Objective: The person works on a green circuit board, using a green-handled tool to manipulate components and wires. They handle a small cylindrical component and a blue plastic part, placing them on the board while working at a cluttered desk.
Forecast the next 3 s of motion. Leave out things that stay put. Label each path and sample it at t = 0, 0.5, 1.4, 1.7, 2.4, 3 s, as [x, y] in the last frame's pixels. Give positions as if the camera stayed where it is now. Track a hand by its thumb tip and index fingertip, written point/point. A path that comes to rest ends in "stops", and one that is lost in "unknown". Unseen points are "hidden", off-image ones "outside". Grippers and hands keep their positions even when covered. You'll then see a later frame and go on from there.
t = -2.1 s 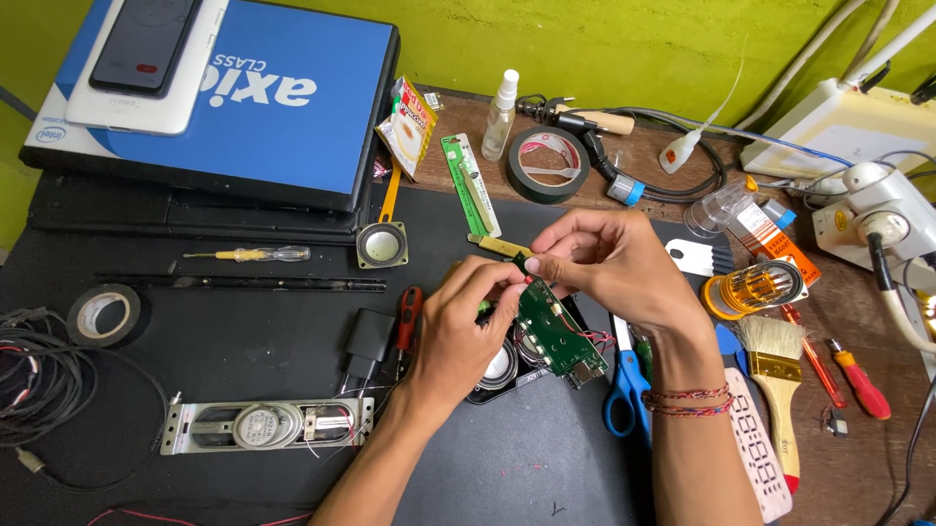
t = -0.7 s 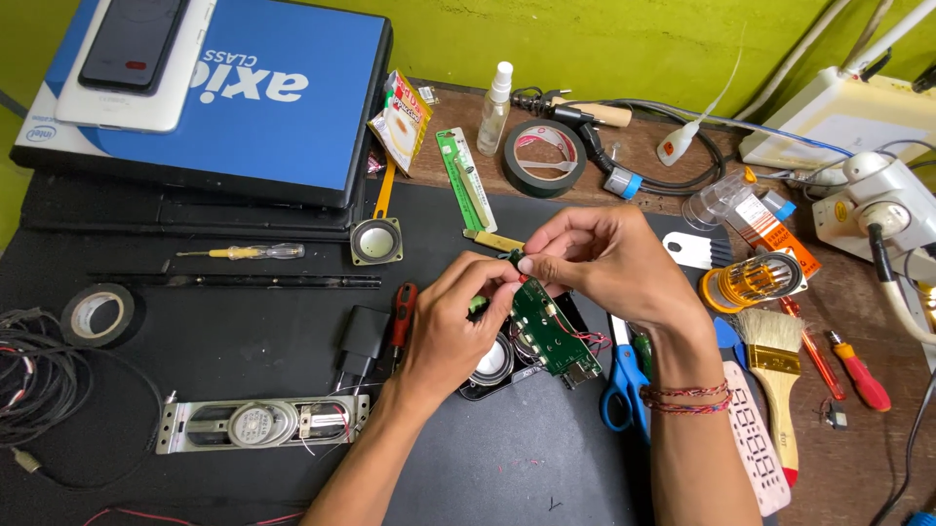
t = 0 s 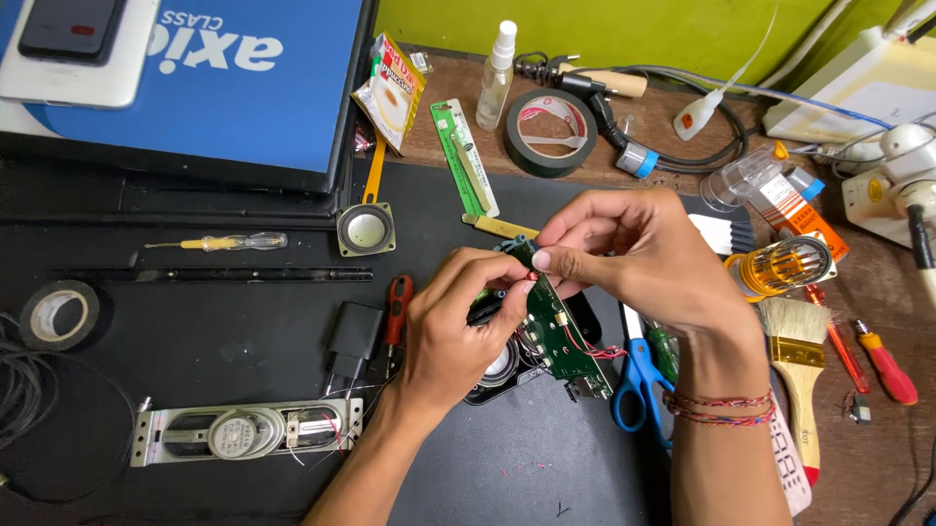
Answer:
left hand: [522, 275]/[523, 276] [523, 285]/[515, 270] stops
right hand: [538, 263]/[543, 243] [539, 264]/[541, 250] [528, 268]/[533, 263] [528, 269]/[530, 264] [538, 283]/[527, 266] [541, 268]/[513, 232]

